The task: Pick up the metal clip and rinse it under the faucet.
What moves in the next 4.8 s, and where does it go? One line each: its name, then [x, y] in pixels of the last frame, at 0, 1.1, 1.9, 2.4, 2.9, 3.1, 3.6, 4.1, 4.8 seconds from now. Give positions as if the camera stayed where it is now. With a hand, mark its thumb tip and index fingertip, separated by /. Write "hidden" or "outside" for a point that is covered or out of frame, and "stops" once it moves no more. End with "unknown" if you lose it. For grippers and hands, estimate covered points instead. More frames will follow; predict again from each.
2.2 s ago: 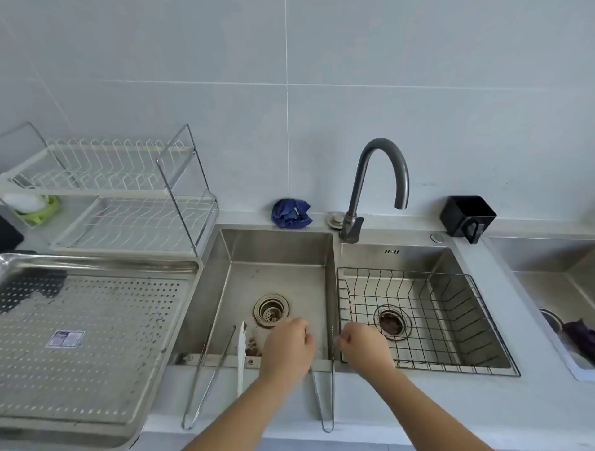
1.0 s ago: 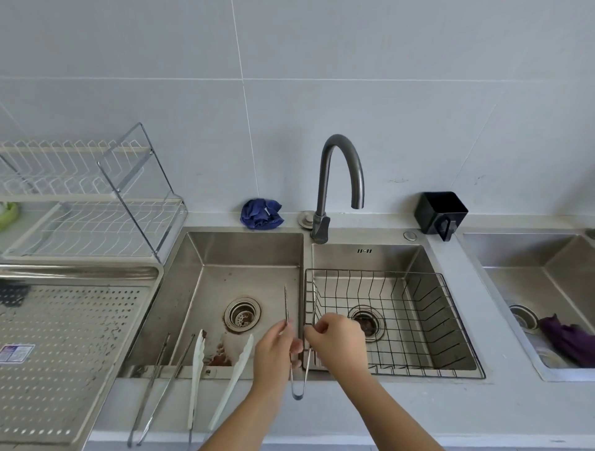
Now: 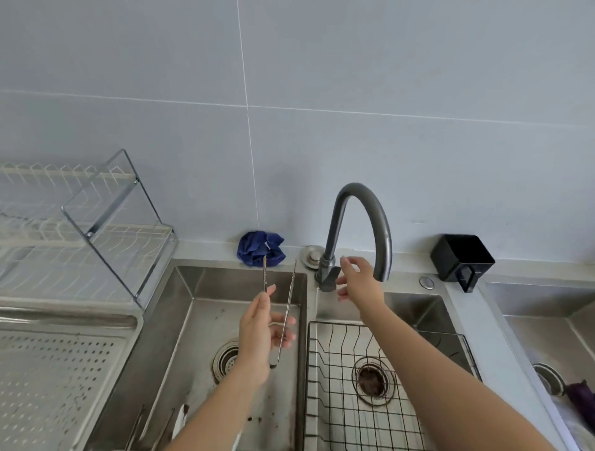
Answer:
metal tongs: [277, 314] [280, 327] [288, 339] [318, 333] [324, 331] [322, 330] [319, 336] [319, 338] [334, 347]
left hand: [269, 295]/[279, 288] [268, 309]/[281, 299] [279, 323]/[284, 311] [314, 348]/[316, 351] [323, 347]/[324, 345] [319, 350]/[322, 362] [311, 365]/[310, 377] [310, 365]/[311, 380] [329, 361]/[328, 378]
right hand: [343, 258]/[343, 262] [336, 268]/[330, 275] [347, 287]/[341, 289] [352, 300]/[335, 307] [338, 303]/[331, 310] [331, 317]/[325, 323] [326, 329]/[321, 330] [331, 329]/[321, 335] [354, 325]/[343, 328]

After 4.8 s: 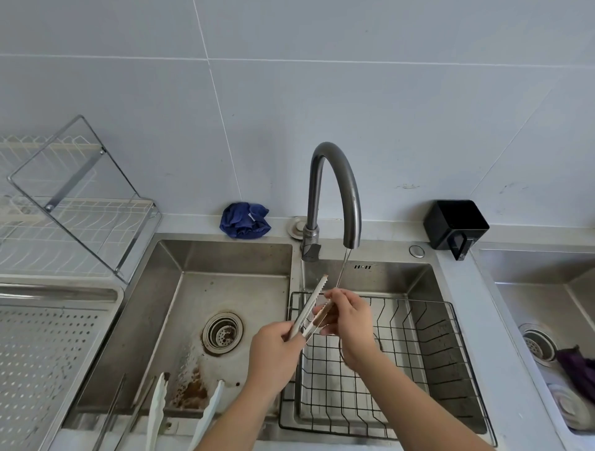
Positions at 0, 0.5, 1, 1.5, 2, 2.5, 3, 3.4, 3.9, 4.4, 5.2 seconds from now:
metal tongs: [309, 316] [309, 307] [312, 308] [308, 314] [311, 309] [321, 298] [319, 297] [315, 297] [323, 299] [314, 308] [312, 311]
left hand: [303, 330]/[302, 347] [302, 320]/[295, 341] [301, 322]/[297, 337] [302, 314]/[310, 317] [304, 303]/[313, 316] [313, 309]/[318, 310] [313, 306]/[317, 308] [311, 319]/[311, 318] [313, 325]/[313, 324] [304, 340]/[303, 340] [301, 321]/[308, 316]
right hand: [333, 294]/[322, 298] [324, 296]/[321, 293] [341, 281]/[327, 291] [335, 285]/[327, 282] [322, 283]/[317, 293] [348, 269]/[342, 269] [334, 288]/[333, 286] [326, 290]/[326, 296] [344, 280]/[338, 285] [337, 286]/[330, 291] [337, 273]/[331, 287]

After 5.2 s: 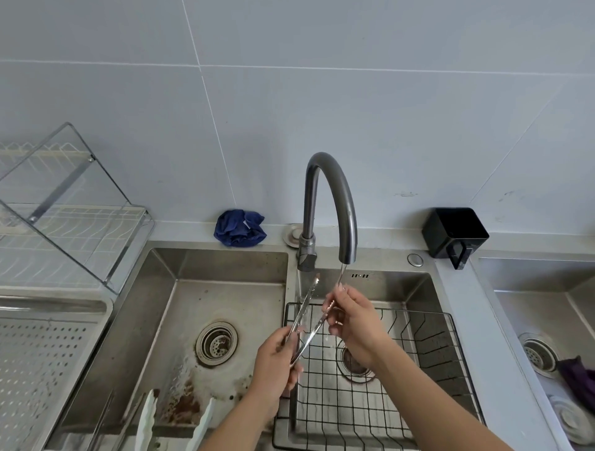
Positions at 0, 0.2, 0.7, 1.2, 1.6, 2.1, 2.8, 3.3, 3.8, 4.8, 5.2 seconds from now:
metal tongs: [308, 325] [317, 319] [324, 317] [319, 314] [313, 314] [306, 313] [305, 317] [297, 321] [294, 315] [296, 319] [298, 331]
left hand: [296, 335]/[304, 330] [309, 330]/[319, 342] [310, 318]/[332, 336] [314, 334]/[322, 332] [309, 334]/[313, 334] [302, 333]/[308, 332] [300, 336]/[305, 337] [287, 331]/[283, 344] [284, 325]/[269, 346] [280, 324]/[276, 349] [292, 334]/[301, 347]
right hand: [333, 286]/[327, 300] [315, 326]/[310, 321] [335, 306]/[332, 319] [343, 291]/[333, 295] [330, 299]/[322, 303] [327, 292]/[320, 294] [330, 297]/[320, 299] [326, 305]/[317, 312] [324, 304]/[314, 307] [326, 298]/[314, 299] [317, 290]/[307, 305]

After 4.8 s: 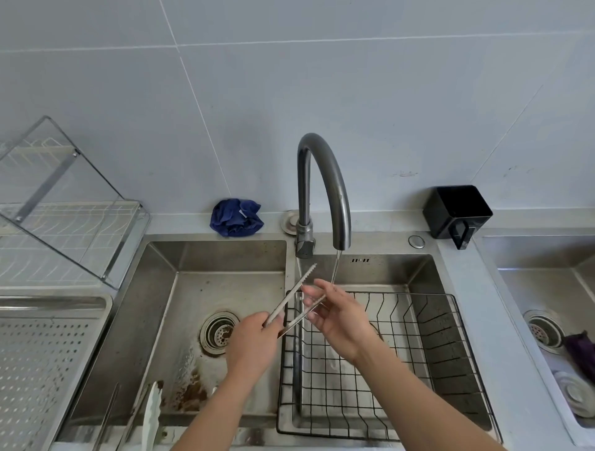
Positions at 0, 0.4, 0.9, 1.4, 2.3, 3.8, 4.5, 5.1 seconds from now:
metal tongs: [295, 307] [298, 319] [319, 313] [315, 303] [319, 301] [315, 309] [338, 290] [335, 281]
left hand: [279, 312]/[275, 337] [292, 322]/[301, 335] [315, 321]/[322, 333] [303, 299]/[309, 319] [315, 326]/[318, 320] [329, 288]/[335, 309] [334, 298]/[339, 332] [322, 267]/[345, 304]
right hand: [324, 284]/[313, 286] [315, 277]/[305, 292] [348, 254]/[336, 269] [346, 260]/[330, 272] [337, 275]/[329, 269] [327, 268]/[313, 268] [324, 262]/[324, 269] [337, 250]/[339, 247]

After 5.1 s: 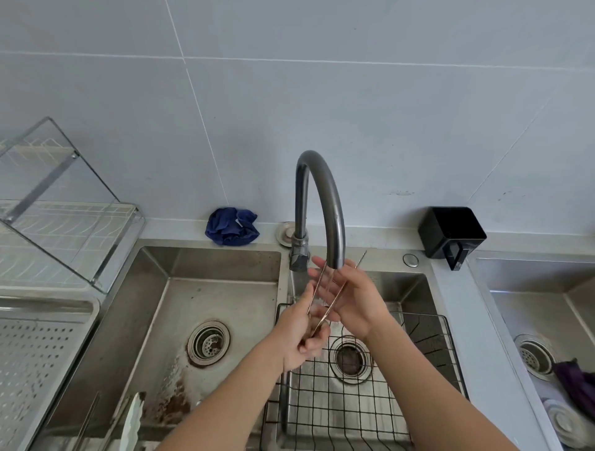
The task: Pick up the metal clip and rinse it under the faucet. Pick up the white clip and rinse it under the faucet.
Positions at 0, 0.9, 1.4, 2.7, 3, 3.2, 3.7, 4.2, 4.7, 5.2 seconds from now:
metal tongs: [327, 298] [311, 295] [344, 268] [387, 375] [390, 375] [394, 378] stops
white tongs: [144, 430] [144, 430] [144, 430] [144, 430] [144, 430] [144, 430] [144, 430] outside [186, 427] [282, 364]
left hand: [315, 283]/[337, 322] [297, 287]/[308, 310] [328, 276]/[331, 295] [300, 404]/[304, 385] [300, 400]/[303, 384] [300, 395]/[307, 377] [219, 409]/[216, 383] [199, 426]/[193, 426] [231, 373]/[229, 390] [237, 322]/[248, 323]
right hand: [331, 266]/[333, 263] [294, 277]/[306, 268] [332, 254]/[331, 256] [367, 371]/[392, 363] [372, 370]/[392, 352] [353, 385]/[360, 365] [306, 378]/[312, 368] [304, 385]/[310, 376] [297, 378]/[298, 365] [297, 329]/[281, 344]

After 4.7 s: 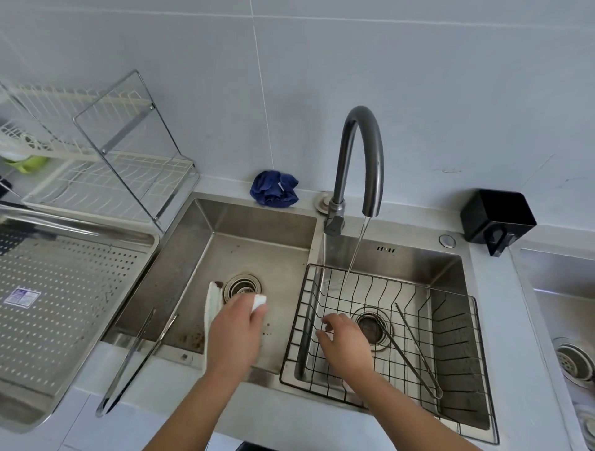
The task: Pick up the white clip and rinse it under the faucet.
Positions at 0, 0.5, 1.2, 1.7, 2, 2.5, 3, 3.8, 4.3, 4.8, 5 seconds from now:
white tongs: [223, 335] [309, 302] [329, 315] [321, 301] [318, 294] [323, 289] [322, 269] [326, 272] [334, 266] [356, 284] [355, 284]
left hand: [263, 304]/[260, 316] [273, 260]/[283, 263] [315, 276]/[319, 267] [320, 264]/[317, 255] [315, 263]/[308, 247] [335, 259]/[323, 232] [305, 285]/[313, 290] [327, 294]/[330, 284] [333, 285]/[344, 268] [357, 269]/[363, 272] [362, 276]/[360, 276]
right hand: [319, 327]/[321, 319] [325, 278]/[309, 289] [348, 270]/[358, 260] [344, 262]/[336, 259] [344, 254]/[331, 261] [353, 268]/[343, 268] [345, 267]/[342, 258] [354, 255]/[351, 259] [347, 257]/[344, 256] [373, 262]/[368, 264] [370, 261]/[365, 267]

